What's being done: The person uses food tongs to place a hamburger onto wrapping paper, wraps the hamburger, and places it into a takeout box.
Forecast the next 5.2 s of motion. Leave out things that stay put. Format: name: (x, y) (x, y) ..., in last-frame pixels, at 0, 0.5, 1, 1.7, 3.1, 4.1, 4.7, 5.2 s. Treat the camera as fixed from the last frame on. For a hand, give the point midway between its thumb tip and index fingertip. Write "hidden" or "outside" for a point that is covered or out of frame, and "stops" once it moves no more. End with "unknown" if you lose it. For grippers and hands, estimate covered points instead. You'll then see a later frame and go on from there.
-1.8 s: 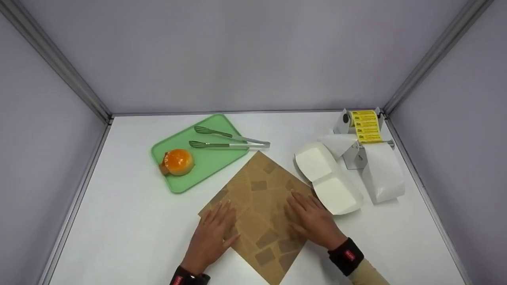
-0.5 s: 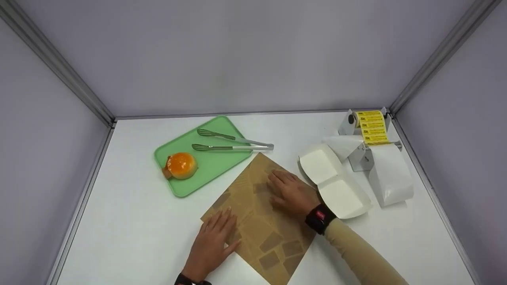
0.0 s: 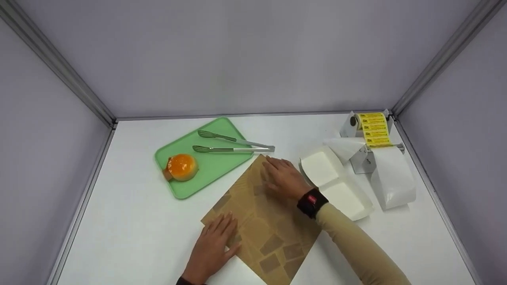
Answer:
metal food tongs: (234, 145) (234, 145) (234, 145) (234, 145) (240, 150) (241, 160) (233, 166) (228, 169)
right hand: (265, 171) (259, 155) (255, 149) (256, 145) (259, 152) (264, 158) (253, 161) (253, 162)

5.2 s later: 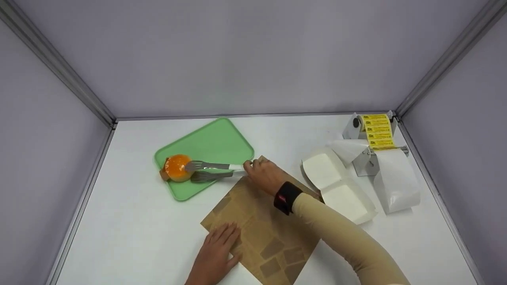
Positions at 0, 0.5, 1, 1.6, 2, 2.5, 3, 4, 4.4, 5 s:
metal food tongs: (227, 170) (227, 172) (235, 173) (257, 172) (277, 180) (300, 193) (325, 208) (331, 224) (331, 226) (337, 225)
hamburger: (179, 168) (178, 168) (186, 166) (205, 161) (223, 166) (244, 173) (268, 188) (273, 207) stops
right hand: (253, 164) (254, 168) (262, 172) (282, 175) (305, 184) (330, 198) (355, 216) (361, 229) (361, 229) (366, 226)

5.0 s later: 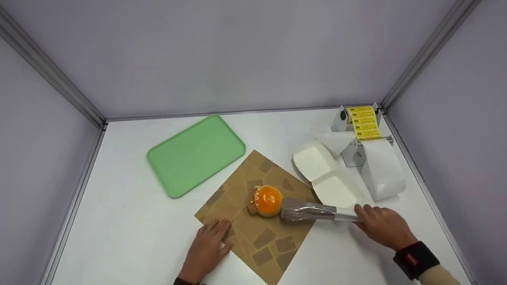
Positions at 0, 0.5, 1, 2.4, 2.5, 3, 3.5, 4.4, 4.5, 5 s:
metal food tongs: (328, 213) (323, 207) (310, 197) (264, 166) (262, 165) (251, 161) (241, 156) (231, 150) stops
right hand: (355, 212) (348, 211) (332, 202) (285, 170) (283, 168) (273, 163) (263, 157) (249, 149) (249, 149) (244, 143)

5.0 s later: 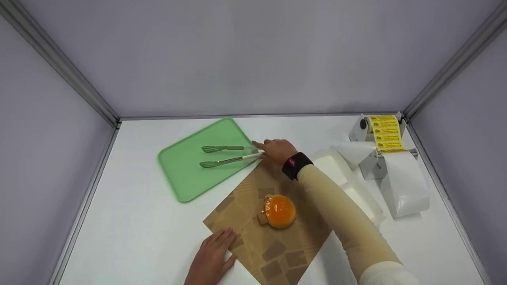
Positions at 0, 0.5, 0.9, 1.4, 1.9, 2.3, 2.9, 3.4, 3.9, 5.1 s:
left hand: (237, 242) (237, 241) (236, 240) (243, 228) (249, 210) (250, 195) (254, 179) (257, 176) (259, 176) (267, 168)
right hand: (256, 149) (258, 146) (259, 144) (265, 146) (272, 168) (281, 189) (298, 218) (300, 243) (300, 251) (301, 250)

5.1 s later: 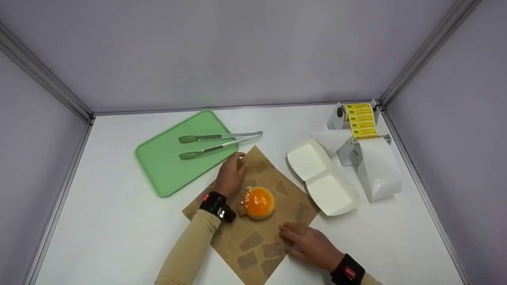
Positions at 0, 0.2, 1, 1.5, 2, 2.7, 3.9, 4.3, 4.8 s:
left hand: (247, 159) (250, 163) (252, 175) (253, 191) (251, 204) (253, 207) (261, 211) stops
right hand: (282, 237) (282, 236) (280, 235) (280, 234) (280, 234) (280, 234) (281, 256) (279, 248) (276, 245)

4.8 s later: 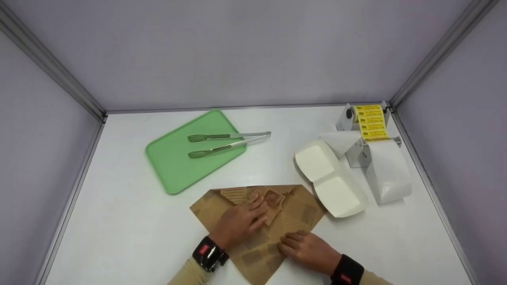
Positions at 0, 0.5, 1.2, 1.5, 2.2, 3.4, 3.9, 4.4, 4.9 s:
left hand: (268, 210) (268, 211) (266, 215) (265, 215) (263, 217) (260, 208) (265, 202) (265, 200) (267, 197)
right hand: (283, 245) (285, 248) (283, 241) (284, 237) (283, 226) (284, 207) (291, 202) (272, 227) (265, 225)

